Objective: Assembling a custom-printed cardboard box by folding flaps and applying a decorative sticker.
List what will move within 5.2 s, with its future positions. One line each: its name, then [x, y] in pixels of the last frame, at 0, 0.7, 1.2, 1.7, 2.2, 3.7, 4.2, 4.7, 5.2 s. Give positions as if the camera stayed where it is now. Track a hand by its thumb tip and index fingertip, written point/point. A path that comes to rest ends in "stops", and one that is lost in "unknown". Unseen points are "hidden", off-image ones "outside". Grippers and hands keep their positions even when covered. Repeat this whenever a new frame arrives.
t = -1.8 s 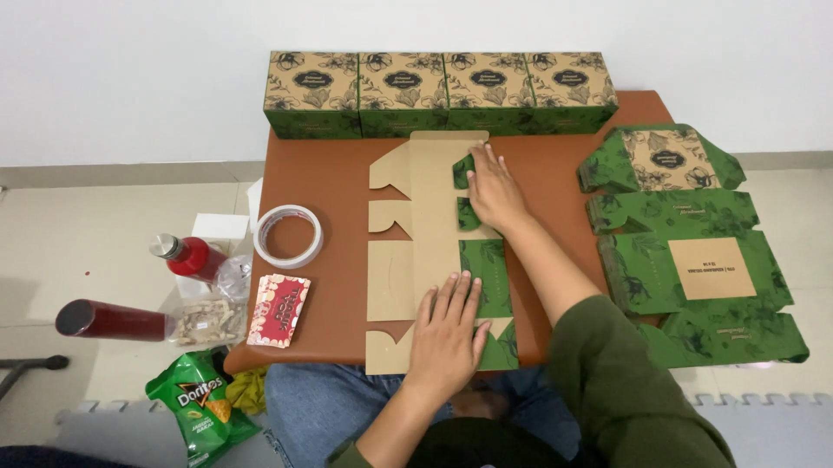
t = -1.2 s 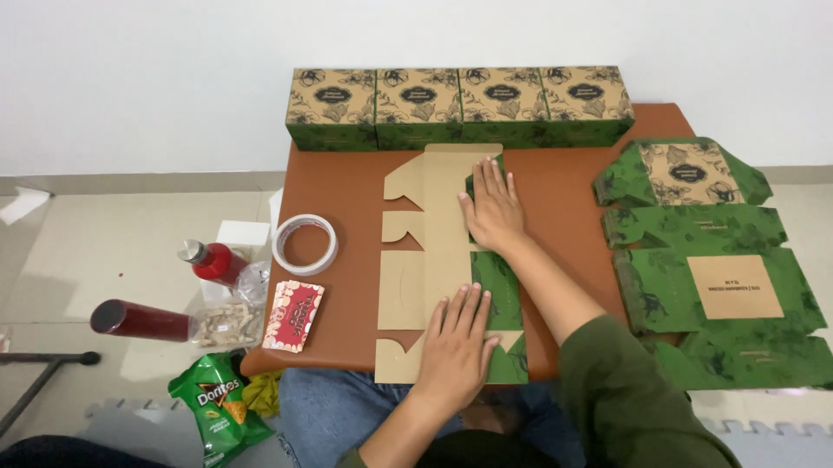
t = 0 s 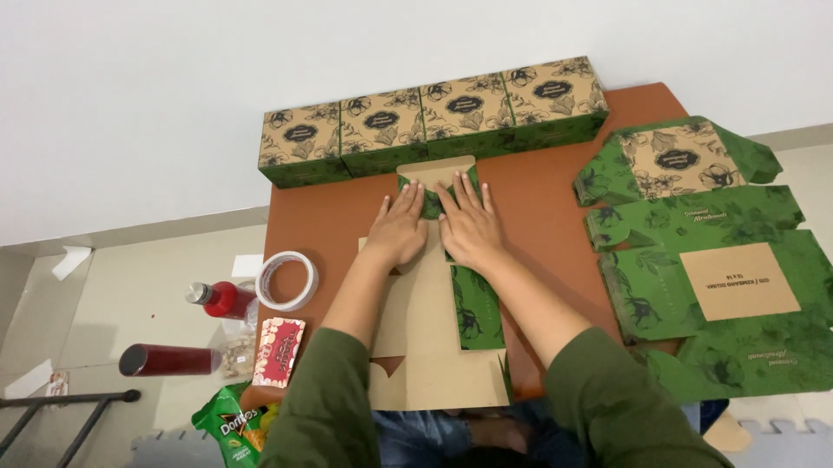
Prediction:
left hand: [418, 222]/[419, 187] [420, 212]/[416, 182] [375, 234]/[366, 236] [420, 272]/[416, 233] [408, 309]/[405, 272] [384, 306]/[374, 259] [440, 333]/[418, 290] [450, 377]/[423, 331] [429, 309]/[422, 277]
right hand: [443, 214]/[439, 184] [437, 214]/[434, 187] [437, 213]/[422, 191] [423, 228]/[420, 198] [424, 231]/[419, 197] stops

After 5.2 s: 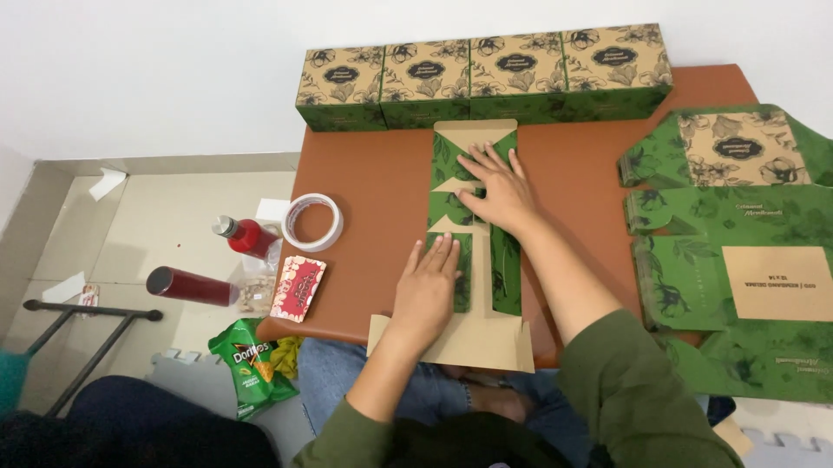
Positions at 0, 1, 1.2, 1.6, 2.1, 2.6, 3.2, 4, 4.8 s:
green and kraft cardboard box: [470, 246] [472, 243] [475, 241] [478, 243] [480, 246] [479, 250] [467, 273] [475, 261] [462, 259]
left hand: [459, 274]/[456, 241] [462, 363]/[413, 314] [475, 370]/[428, 309] [473, 333]/[451, 280] [476, 300]/[473, 257] [481, 330]/[469, 278] [490, 350]/[460, 303] [504, 296]/[505, 274] [503, 304]/[504, 306]
right hand: [461, 195]/[458, 159] [464, 193]/[461, 159] [463, 194]/[462, 159] [461, 188]/[462, 157] [543, 186]/[541, 164] [554, 388]/[556, 360] [575, 385]/[574, 352] [596, 406]/[618, 326] [563, 328]/[556, 325]

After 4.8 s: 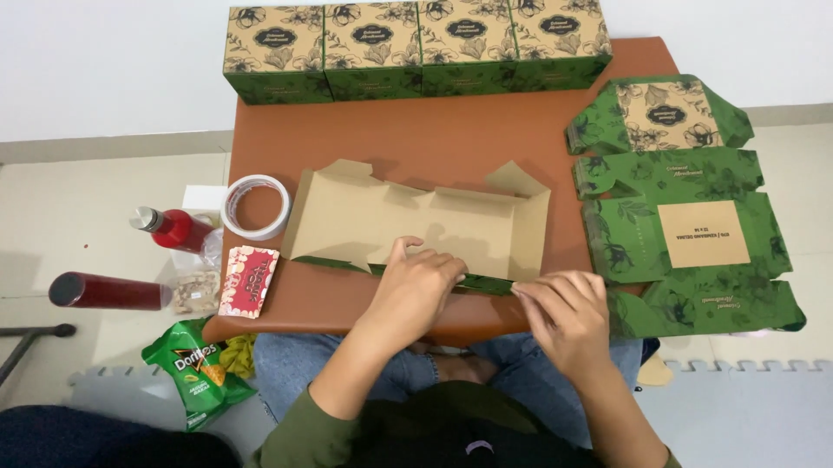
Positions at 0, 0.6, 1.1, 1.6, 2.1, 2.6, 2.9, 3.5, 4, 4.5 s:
green and kraft cardboard box: [419, 231] [414, 232] [449, 239] [474, 235] [449, 216] [454, 215] [455, 214] [459, 214] [454, 213] [447, 211]
left hand: [462, 272]/[462, 274] [479, 290]/[485, 280] [468, 336]/[470, 332] [387, 298]/[401, 277] [394, 315]/[384, 313] [404, 300]/[401, 291] [422, 293]/[421, 296] [420, 287]/[414, 292] [425, 288]/[421, 280] [425, 287]/[419, 289]
right hand: [519, 288]/[513, 286] [526, 280]/[505, 274] [578, 275]/[568, 255] [484, 313]/[480, 281] [454, 280]/[442, 276] [454, 280]/[445, 275] [449, 272]/[442, 281] [517, 246]/[518, 234] [483, 259]/[485, 261] [448, 269]/[447, 275]

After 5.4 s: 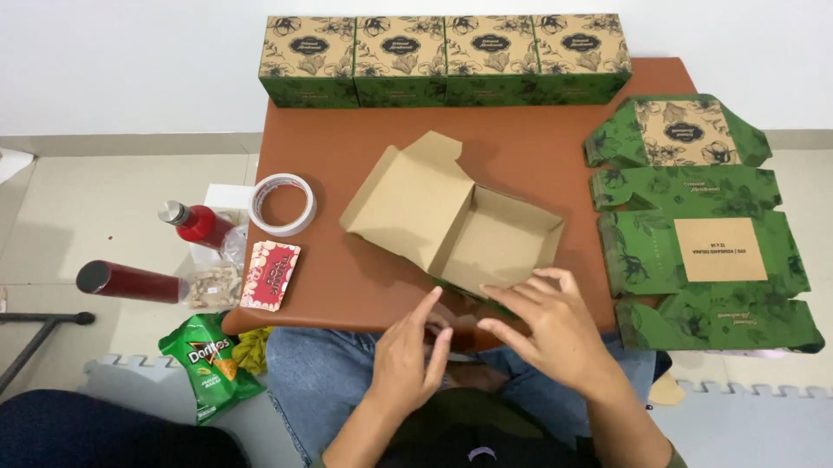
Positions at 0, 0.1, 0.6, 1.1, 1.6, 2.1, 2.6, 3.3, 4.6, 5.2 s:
green and kraft cardboard box: [453, 224] [452, 227] [457, 230] [460, 220] [471, 216] [470, 215] [476, 224] [476, 224] [482, 242] [488, 259]
red decorative sticker card: [271, 274] [271, 274] [271, 274] [271, 274] [271, 274] [271, 261] [408, 300] [460, 248] [474, 252] hidden
left hand: [446, 332]/[436, 290] [442, 317]/[447, 285] [447, 298]/[448, 294] [427, 277]/[438, 267] [308, 273]/[289, 251] [276, 284]/[276, 278] [384, 313]/[384, 308] [393, 290]/[395, 279] [420, 247]/[412, 221] [424, 293]/[410, 243]
right hand: [483, 326]/[486, 290] [494, 308]/[486, 295] [485, 314]/[480, 300] [462, 344]/[462, 282] [476, 314]/[459, 297] [472, 316]/[453, 298] [467, 320]/[467, 288] [482, 255]/[484, 253] [554, 230]/[555, 211] [545, 285]/[556, 240]

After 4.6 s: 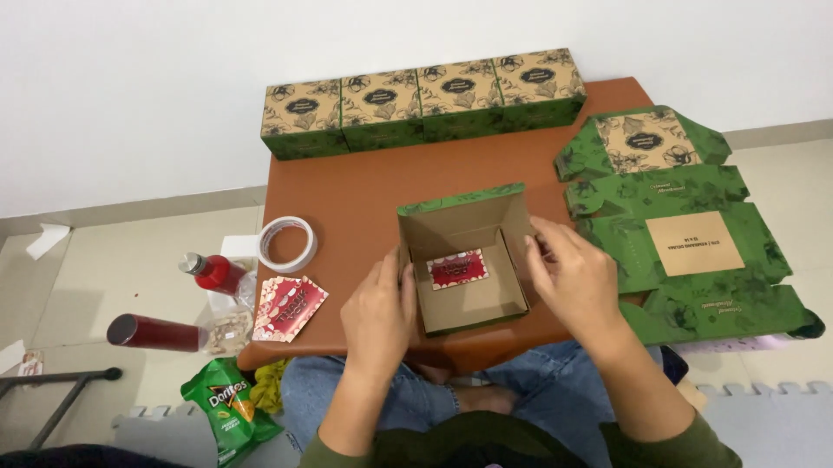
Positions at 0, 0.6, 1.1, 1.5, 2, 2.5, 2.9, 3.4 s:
green and kraft cardboard box: [465, 260] [474, 276] [468, 277] stops
left hand: [406, 269]/[396, 246] [418, 313]/[400, 268] [414, 321]/[407, 282] [412, 299]/[401, 254] [410, 334]/[402, 281] [428, 331]/[424, 314] [427, 328]/[426, 316] [428, 336]/[432, 321]
right hand: [528, 242]/[527, 224] [531, 296]/[533, 251] [528, 310]/[520, 261] [529, 285]/[511, 250] [537, 305]/[531, 265] [521, 318]/[519, 298] [522, 316]/[521, 300] [525, 325]/[521, 305]

